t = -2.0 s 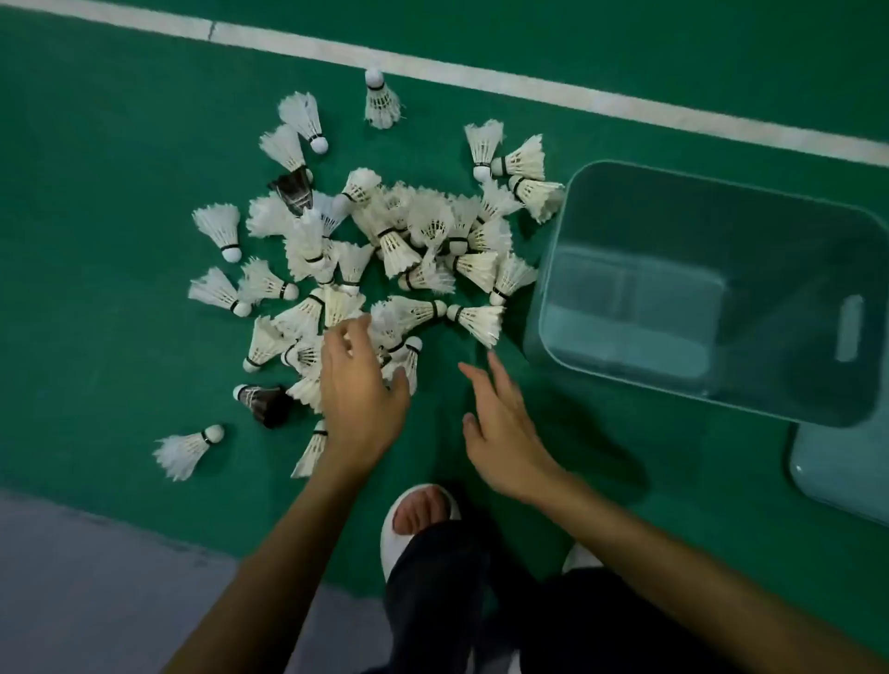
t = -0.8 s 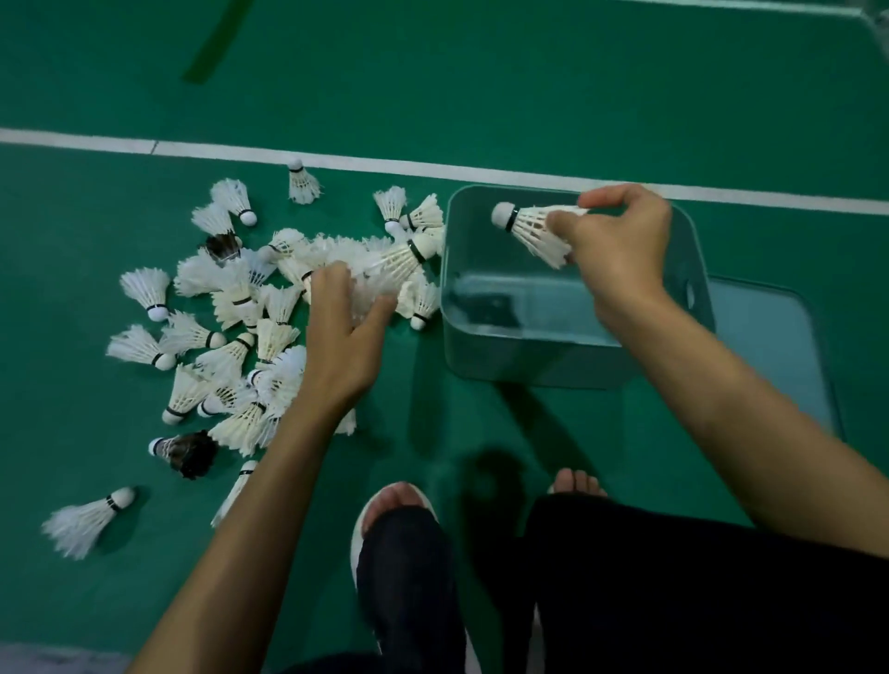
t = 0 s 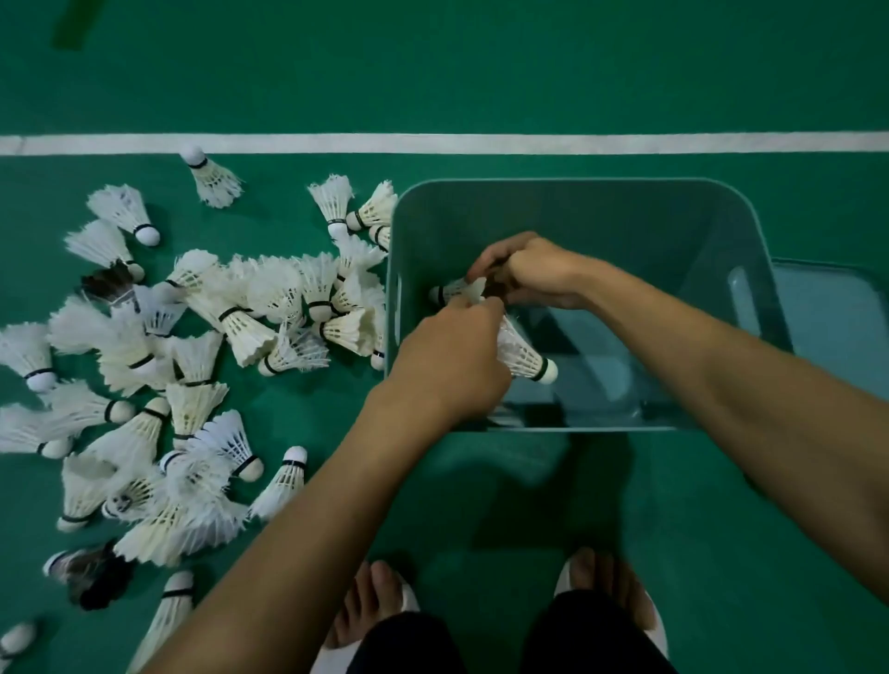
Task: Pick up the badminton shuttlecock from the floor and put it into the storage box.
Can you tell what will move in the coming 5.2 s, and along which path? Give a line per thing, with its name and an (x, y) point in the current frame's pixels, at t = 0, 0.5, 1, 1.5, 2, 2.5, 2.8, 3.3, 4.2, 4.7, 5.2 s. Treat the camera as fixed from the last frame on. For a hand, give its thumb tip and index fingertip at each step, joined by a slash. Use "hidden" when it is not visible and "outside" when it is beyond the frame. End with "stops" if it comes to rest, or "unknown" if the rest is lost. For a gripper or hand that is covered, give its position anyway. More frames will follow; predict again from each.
white feather shuttlecocks: (517, 350) (521, 373) (554, 373) (494, 280) (522, 301) (500, 287) (509, 293) stops
white feather shuttlecock: (281, 485) (281, 485) (281, 485) (281, 485) (281, 485) (281, 485) (281, 485) (281, 485) (352, 427) (310, 290) (583, 282)
bunch of white shuttlecocks: (178, 517) (178, 517) (178, 517) (178, 517) (178, 517) (178, 517) (178, 517) (178, 517) (211, 467) (165, 406) (509, 281)
left hand: (494, 354)/(491, 338) (510, 364)/(522, 344) (487, 337)/(460, 300) (475, 368)/(472, 341) (540, 333)/(504, 285) (471, 321)/(474, 319) (468, 300)/(477, 294) (160, 525)/(186, 481) (224, 505)/(155, 503) (165, 445)/(106, 439) (514, 304)/(496, 266)
right hand: (511, 281)/(477, 288) (535, 374)/(522, 337) (562, 351)/(561, 351) (508, 306)/(512, 294) (523, 316)/(532, 324) (510, 290)/(518, 287) (522, 269)/(546, 275) (222, 481)/(249, 491) (345, 482)/(357, 458) (239, 358)/(277, 366) (613, 263)/(614, 271)

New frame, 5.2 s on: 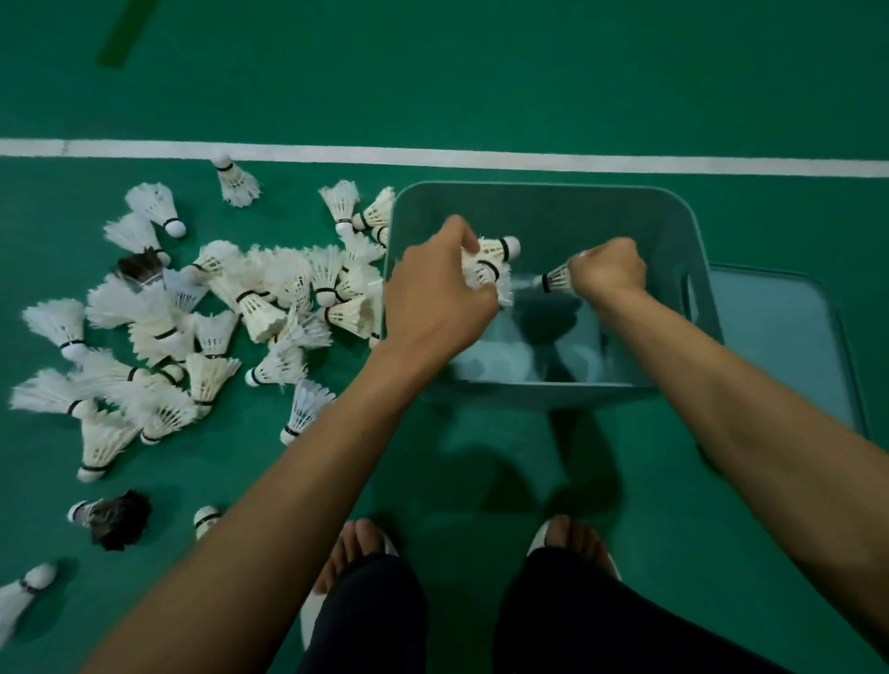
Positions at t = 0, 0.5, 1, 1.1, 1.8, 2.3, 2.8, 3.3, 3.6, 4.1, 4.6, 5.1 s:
teal plastic storage box: (550, 289) (550, 289) (550, 289) (550, 289) (550, 289) (550, 289) (550, 289) (550, 289) (550, 289) (550, 289) (549, 298) (576, 366)
white feather shuttlecocks: (491, 287) (491, 287) (491, 287) (491, 287) (491, 287) (491, 287) (491, 287) (487, 285) (484, 284) (479, 283) (486, 292) (499, 351)
white feather shuttlecock: (560, 279) (532, 288) (529, 285) (529, 275) hidden hidden hidden hidden hidden hidden hidden hidden
bunch of white shuttlecocks: (489, 267) (487, 309) (484, 353) (479, 352) (492, 320) (488, 317) (496, 328) (524, 282) (545, 287) (527, 282) (570, 357) (570, 357)
left hand: (490, 281)/(476, 249) (491, 315)/(477, 296) (493, 356)/(477, 346) (491, 353)/(475, 342) (502, 324)/(493, 310) (507, 296)/(486, 300) (494, 292)/(475, 294) (497, 278)/(498, 285) (518, 292)/(501, 298) (466, 310)/(473, 302) (441, 338)/(469, 297) (468, 377)/(496, 347)
right hand: (582, 259)/(584, 267) (532, 261)/(536, 267) (538, 278)/(549, 290) (542, 274)/(550, 285) (519, 299)/(509, 276) (567, 369)/(565, 347) (534, 283)/(542, 285) (557, 241)/(561, 259) (561, 271)/(568, 275) (553, 275)/(549, 273) (592, 263)/(592, 287) (604, 332)/(604, 349)

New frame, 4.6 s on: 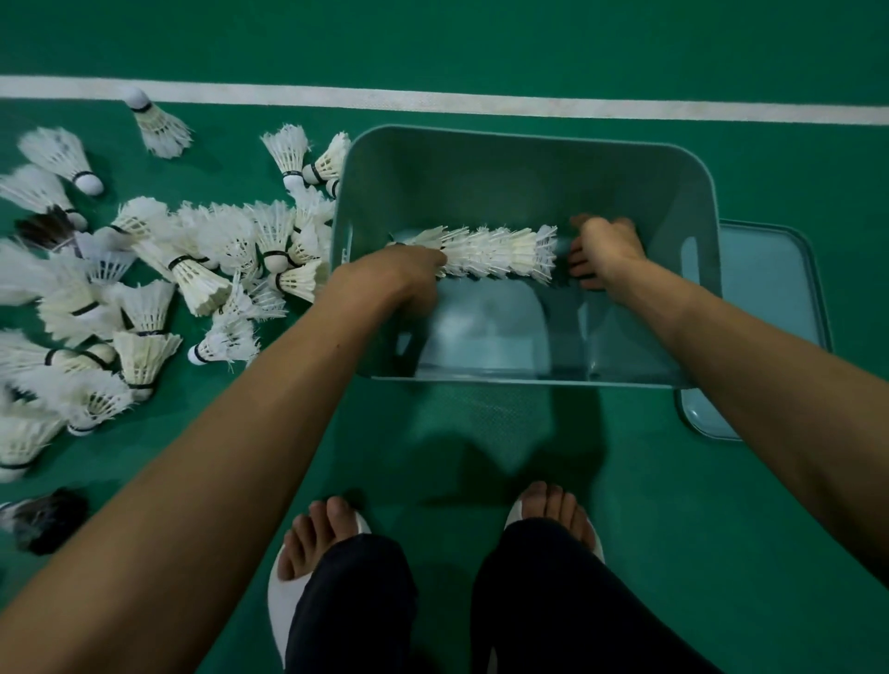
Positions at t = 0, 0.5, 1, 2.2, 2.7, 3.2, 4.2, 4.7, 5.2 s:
teal plastic storage box: (525, 256) (554, 329) (555, 343) stops
cream feather shuttlecock: (424, 245) hidden hidden hidden hidden (431, 311) stops
white feather shuttlecocks: (456, 252) (472, 319) hidden hidden hidden hidden hidden (474, 308) (474, 308)
bluish-white shuttlecock: (259, 382) (259, 382) (259, 382) (380, 204) (574, 328) (564, 313) (577, 317) (585, 320) (575, 309)
white feather shuttlecock: (158, 528) (158, 528) (158, 528) (268, 208) (541, 329) (465, 375) (491, 392) (462, 396) (456, 390)
left hand: (407, 305)/(436, 258) (437, 347)/(468, 313) (233, 331)/(258, 327) (323, 231)/(267, 207) (556, 366)/(505, 327) (541, 375)/(504, 349) (556, 378)/(541, 363) (507, 405)/(508, 320) (490, 379)/(502, 335)
right hand: (571, 216)/(570, 245) (583, 293)/(582, 311) (355, 313)/(365, 341) (401, 224)/(411, 144) (646, 322)/(635, 302) (588, 296)/(583, 293) (591, 354)/(609, 364) (637, 327)/(630, 317) (599, 312)/(596, 312)

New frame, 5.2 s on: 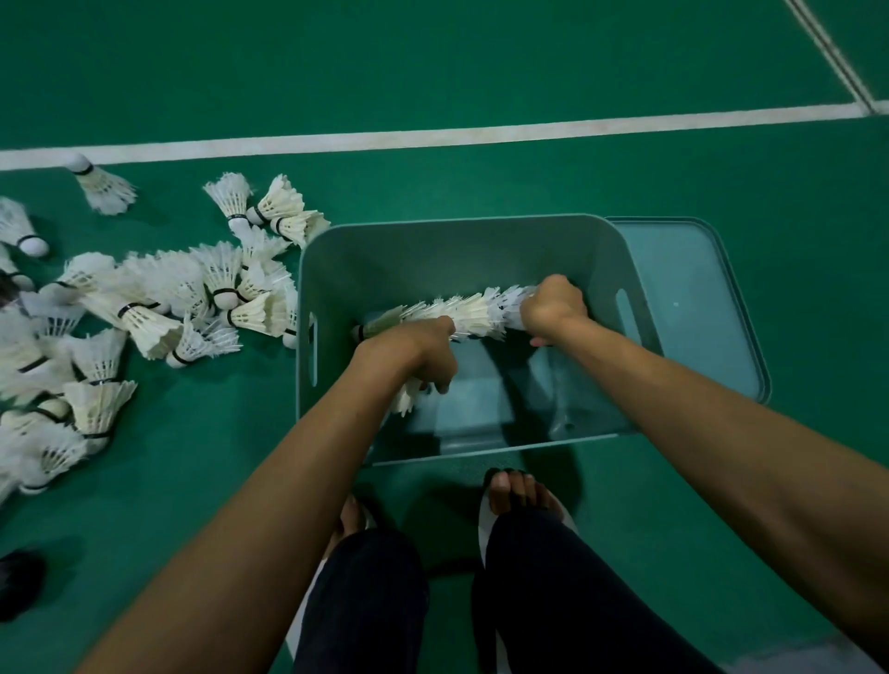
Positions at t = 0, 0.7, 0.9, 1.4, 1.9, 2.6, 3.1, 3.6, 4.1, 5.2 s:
white feather shuttlecock: (408, 396) (416, 386) (418, 383) (384, 376) stops
cream feather shuttlecock: (258, 314) (258, 314) (258, 314) (258, 314) (253, 312) (245, 309) (213, 336) (203, 183) (469, 320) hidden
bunch of white shuttlecocks: (147, 322) (147, 322) (147, 322) (147, 322) (147, 322) (141, 308) (169, 373) (167, 223) (412, 288) (459, 335)
left hand: (437, 380)/(447, 340) (400, 324)/(394, 309) (344, 297)/(382, 259) (252, 380)/(257, 363) (184, 394)/(166, 394) (216, 342)/(181, 310) (180, 386)/(158, 377) (211, 240)/(153, 224) (428, 314)/(389, 288) (474, 363)/(440, 337)
right hand: (532, 308)/(531, 309) (434, 342)/(438, 337) (416, 367)/(420, 364) (398, 352)/(417, 359) (73, 387)/(98, 384) (210, 349)/(222, 319) (201, 355)/(200, 334) (234, 181)/(216, 163) (460, 343)/(468, 338) (466, 338)/(466, 346)

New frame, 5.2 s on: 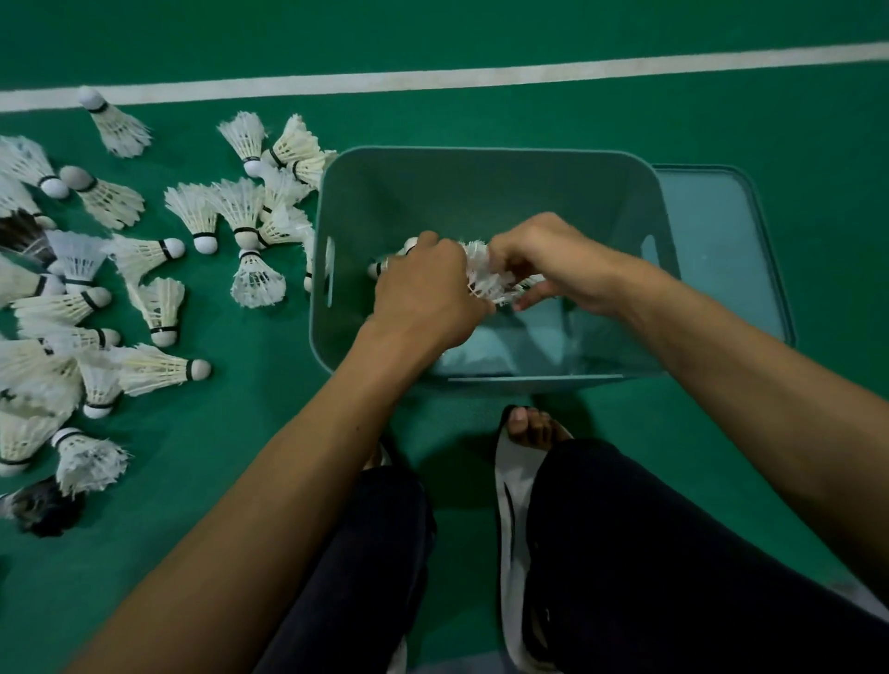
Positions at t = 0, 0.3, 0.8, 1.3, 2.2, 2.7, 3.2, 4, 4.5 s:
bunch of white shuttlecocks: (481, 272) (435, 267) (415, 247) (445, 272) (456, 307) stops
cream feather shuttlecock: (164, 370) (164, 370) (164, 370) (164, 370) (164, 370) (164, 370) (176, 360) (195, 345) (263, 357)
pair of white shuttlecocks: (87, 460) (87, 460) (87, 460) (87, 460) (87, 460) (87, 460) (87, 460) (116, 432) (157, 423)
black feather shuttlecock: (42, 507) (42, 507) (42, 507) (42, 507) (42, 507) (42, 507) (42, 507) (33, 479) (37, 494)
left hand: (495, 302)/(460, 277) (418, 296)/(429, 245) (393, 256)/(394, 231) (431, 274)/(437, 248) (400, 316)/(405, 310) (368, 284)/(394, 243) (163, 358)/(127, 342) (156, 433)/(101, 405) (149, 442)/(133, 426)
right hand: (488, 274)/(487, 284) (496, 302)/(518, 297) (458, 303)/(457, 305) (488, 250)/(484, 261) (483, 300)/(487, 294) (477, 248)/(497, 267) (121, 370)/(148, 348) (191, 424)/(136, 367) (232, 380)/(223, 344)

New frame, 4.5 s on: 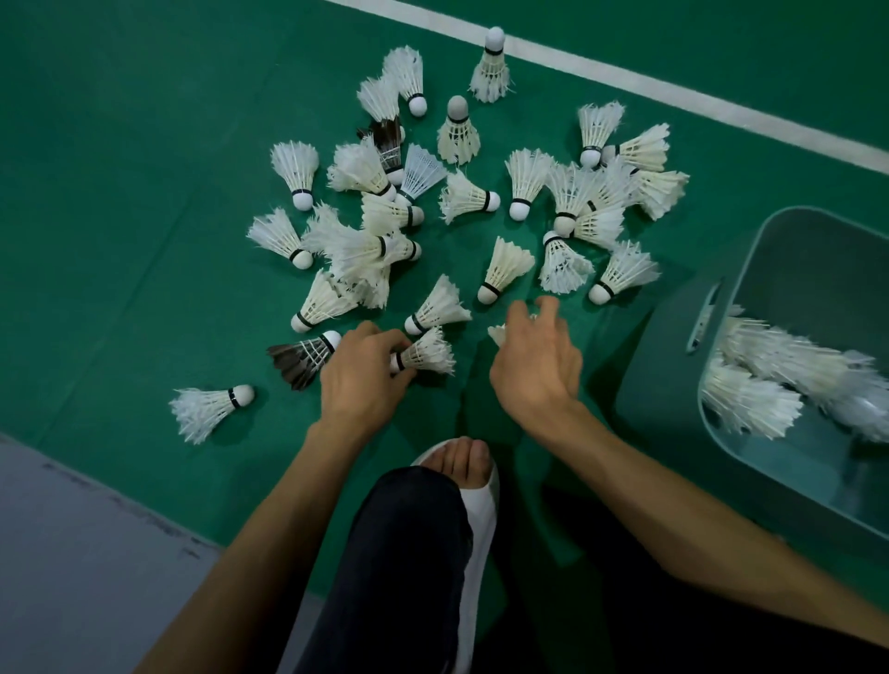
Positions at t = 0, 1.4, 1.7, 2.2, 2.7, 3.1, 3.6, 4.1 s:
cream feather shuttlecock: (506, 332) outside outside (875, 427) (816, 427) (799, 422) (819, 429) (843, 438)
pair of white shuttlecocks: (425, 353) (795, 250) outside (794, 398) (787, 406) (799, 413) (875, 397) (807, 386)
left hand: (415, 366)/(407, 345) (765, 295)/(742, 263) outside/(862, 351) (772, 411)/(752, 381) (785, 437)/(745, 404) (794, 434)/(759, 410) (883, 439)/(842, 415) (774, 409)/(770, 411)
right hand: (511, 353)/(517, 317) outside outside outside (845, 442)/(862, 442) (814, 430)/(839, 433) (876, 427)/outside outside

